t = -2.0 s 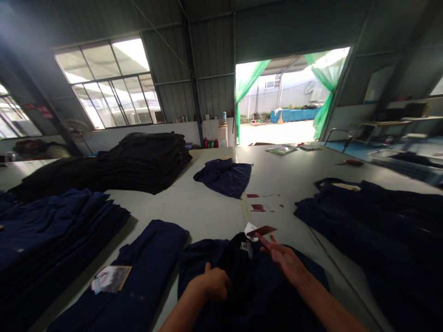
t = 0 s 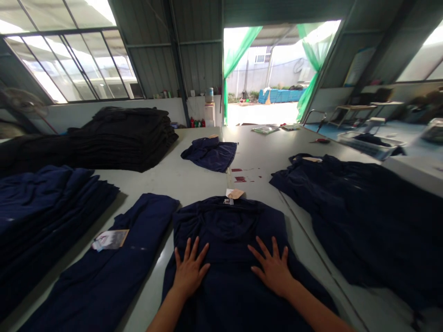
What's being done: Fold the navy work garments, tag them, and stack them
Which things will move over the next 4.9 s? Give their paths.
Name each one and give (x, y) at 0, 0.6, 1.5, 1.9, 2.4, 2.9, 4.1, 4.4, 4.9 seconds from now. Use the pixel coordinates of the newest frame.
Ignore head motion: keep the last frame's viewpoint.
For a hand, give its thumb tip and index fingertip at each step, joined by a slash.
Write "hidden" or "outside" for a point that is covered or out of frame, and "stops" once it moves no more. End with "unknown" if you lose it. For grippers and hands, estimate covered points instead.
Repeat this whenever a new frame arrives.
navy work jacket: (232, 267) (232, 267) (231, 285) (232, 266) (241, 297) (235, 281) (236, 266) (235, 225) (220, 269)
bunch of cardboard hang tags: (235, 194) (235, 194) (235, 194) (235, 194) (237, 228) (237, 228) (234, 203) (234, 196) (238, 269)
left hand: (206, 266)/(208, 246) outside/(207, 284) outside outside outside (198, 274)/(214, 264) (212, 249)/(221, 230) (199, 246)/(217, 220) (237, 307)/(228, 300)
right hand: (254, 269)/(250, 248) (261, 307)/(255, 277) outside outside (350, 311)/(317, 304) (294, 277)/(276, 275) (264, 246)/(256, 233) (277, 228)/(257, 214) (268, 313)/(254, 294)

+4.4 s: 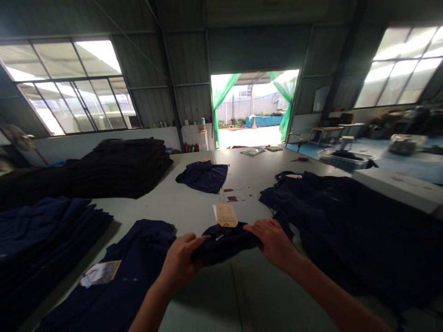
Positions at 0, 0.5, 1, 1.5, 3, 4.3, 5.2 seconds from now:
navy work jacket: (227, 243) (216, 295) (222, 297) stops
bunch of cardboard hang tags: (226, 215) (235, 298) (222, 278) (229, 293) (227, 308) outside outside
left hand: (193, 261)/(209, 237) (233, 330)/(224, 325) (224, 286)/(218, 295) (227, 297)/(222, 297) (227, 297)/(221, 284) (220, 307)/(214, 283) (195, 329)/(187, 298)
right hand: (260, 239)/(243, 228) outside/(250, 316) (245, 306)/(243, 302) (248, 318)/(243, 309) (240, 306)/(233, 303) (229, 311)/(221, 289) (288, 276)/(273, 257)

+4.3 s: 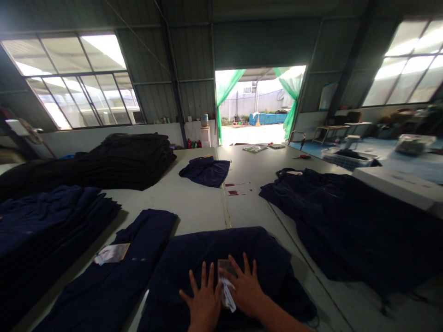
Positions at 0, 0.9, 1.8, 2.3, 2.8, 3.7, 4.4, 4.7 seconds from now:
navy work jacket: (220, 275) (224, 276) (210, 278) (187, 269) (165, 259) (118, 266) (123, 261) (113, 268)
bunch of cardboard hang tags: (226, 281) (226, 281) (226, 281) (164, 266) (112, 254) (75, 241) stops
left hand: (219, 284)/(214, 265) (197, 301)/(190, 276) (178, 324)/(166, 297) unknown
right hand: (227, 288)/(220, 270) (282, 260)/(269, 244) (235, 292)/(229, 289) unknown

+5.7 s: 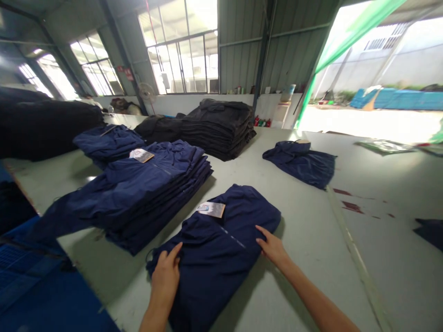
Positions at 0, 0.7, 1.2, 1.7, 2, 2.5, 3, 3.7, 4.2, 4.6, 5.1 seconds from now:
navy work jacket: (218, 249) (210, 234) stops
navy hooded work jacket: (433, 232) (433, 232) (433, 232) (433, 232) (433, 232) (433, 232) (433, 232) (433, 232) outside outside outside
left hand: (172, 257)/(178, 242) (204, 245)/(199, 229) (202, 242)/(197, 230) unknown
right hand: (260, 237)/(259, 225) (249, 216)/(248, 205) (240, 208)/(238, 202) (253, 226)/(253, 214) (248, 219)/(248, 209) (276, 243)/(273, 229) (405, 322)/(389, 292) outside outside outside outside/(301, 293)

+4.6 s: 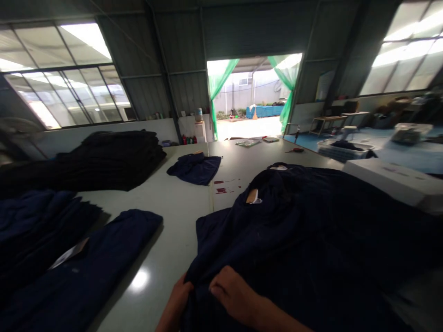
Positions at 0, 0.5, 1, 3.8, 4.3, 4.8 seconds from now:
navy work jacket: (97, 269) (97, 269) (97, 269) (97, 269) (97, 269) (69, 306)
navy hooded work jacket: (277, 254) (196, 280) (191, 291) (180, 274) (169, 286) (31, 235)
left hand: (192, 288)/(200, 273) outside/(112, 312) (142, 313)/(149, 275) (137, 295)/(152, 272) (88, 331)/(105, 309) outside
right hand: (214, 291)/(208, 292) (153, 326)/(161, 286) (178, 279)/(199, 252) (257, 254)/(253, 252) (167, 267)/(168, 266) (117, 261)/(125, 251)

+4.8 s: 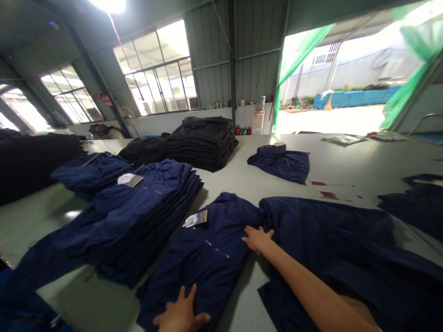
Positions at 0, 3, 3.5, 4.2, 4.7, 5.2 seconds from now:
navy work jacket: (204, 258) (206, 231) (102, 192) (119, 195) stops
bunch of cardboard hang tags: (196, 219) (197, 222) (133, 152) (127, 169) (127, 169) hidden
left hand: (203, 312)/(195, 289) (161, 258)/(162, 253) (62, 204)/(76, 195) (129, 222)/(130, 207) (135, 226)/(144, 213) (252, 265)/(263, 258)
right hand: (242, 238)/(242, 229) (230, 203)/(226, 197) (175, 147)/(179, 135) (167, 169)/(170, 166) (190, 187)/(190, 183) (296, 241)/(290, 230)

